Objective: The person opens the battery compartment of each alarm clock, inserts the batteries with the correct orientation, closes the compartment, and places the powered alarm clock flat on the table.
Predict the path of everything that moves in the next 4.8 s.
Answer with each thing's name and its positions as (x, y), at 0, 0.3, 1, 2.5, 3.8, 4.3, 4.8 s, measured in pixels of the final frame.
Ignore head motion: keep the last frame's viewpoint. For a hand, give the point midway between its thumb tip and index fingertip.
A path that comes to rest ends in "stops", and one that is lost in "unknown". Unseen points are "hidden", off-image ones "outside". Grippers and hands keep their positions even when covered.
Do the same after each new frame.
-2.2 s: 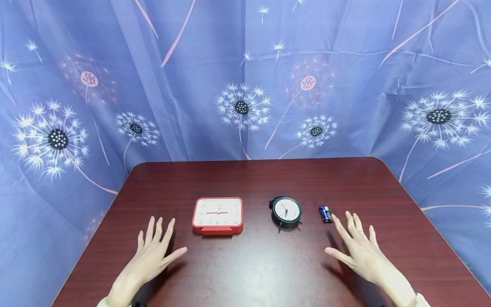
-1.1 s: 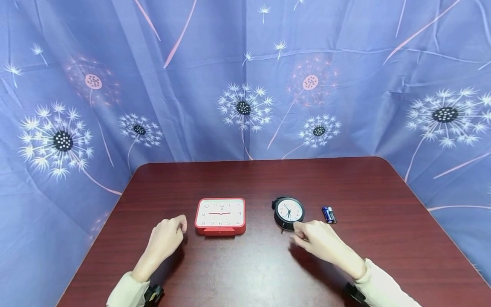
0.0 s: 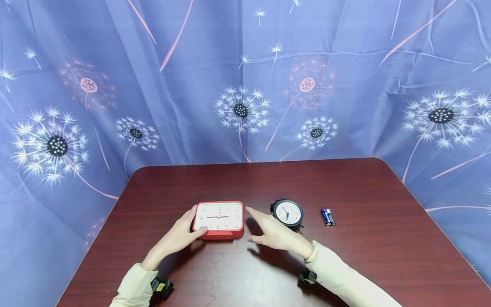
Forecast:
right hand: (250, 222) (245, 218) (241, 216) (240, 215) (242, 210) stops

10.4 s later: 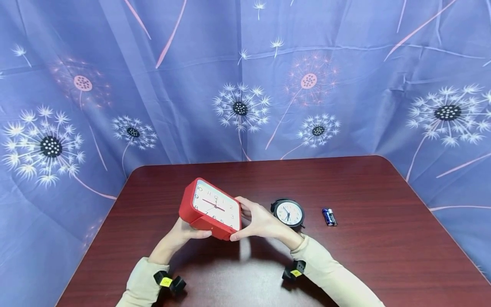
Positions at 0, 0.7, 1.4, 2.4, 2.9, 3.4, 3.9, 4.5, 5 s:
red rectangular alarm clock: (211, 209) (211, 207) (214, 209) (223, 211) (223, 211) (223, 213) (222, 217) stops
left hand: (211, 217) (211, 209) (212, 203) (218, 208) (219, 209) (220, 211) (221, 214) (222, 217) (222, 219)
right hand: (231, 220) (229, 223) (229, 223) (227, 211) (226, 216) (232, 207) (234, 205) (236, 210) (235, 213)

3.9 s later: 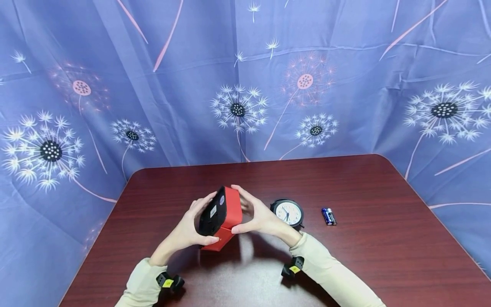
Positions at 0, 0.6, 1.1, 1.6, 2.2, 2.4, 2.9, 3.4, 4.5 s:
left hand: (220, 215) (221, 218) (221, 220) (223, 221) (224, 224) (224, 224) (224, 224) (224, 223) (207, 222)
right hand: (233, 205) (235, 210) (234, 214) (234, 217) (235, 219) (235, 220) (236, 221) (236, 221) (239, 216)

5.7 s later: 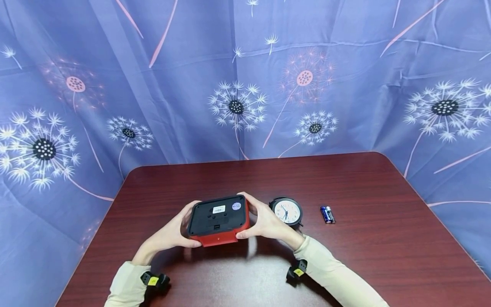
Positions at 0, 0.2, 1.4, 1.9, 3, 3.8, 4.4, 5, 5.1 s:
red rectangular alarm clock: (219, 220) (218, 220) (218, 223) (219, 226) (219, 229) (218, 229) (220, 231) stops
left hand: (204, 222) (204, 221) (205, 224) (207, 227) (207, 229) (208, 228) (210, 231) stops
right hand: (238, 215) (237, 215) (237, 220) (240, 224) (240, 228) (239, 227) (241, 228) stops

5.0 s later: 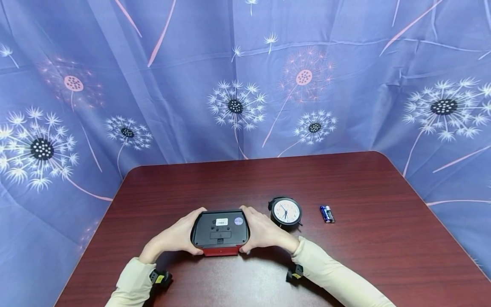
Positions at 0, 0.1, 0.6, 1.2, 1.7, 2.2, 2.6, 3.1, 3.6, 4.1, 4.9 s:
left hand: (209, 232) (209, 232) (210, 232) (211, 232) (210, 232) (209, 231) (213, 231) (223, 229) stops
right hand: (242, 229) (242, 230) (243, 229) (243, 229) (243, 229) (239, 228) (233, 222) (226, 233) (223, 239) (224, 240) (221, 246)

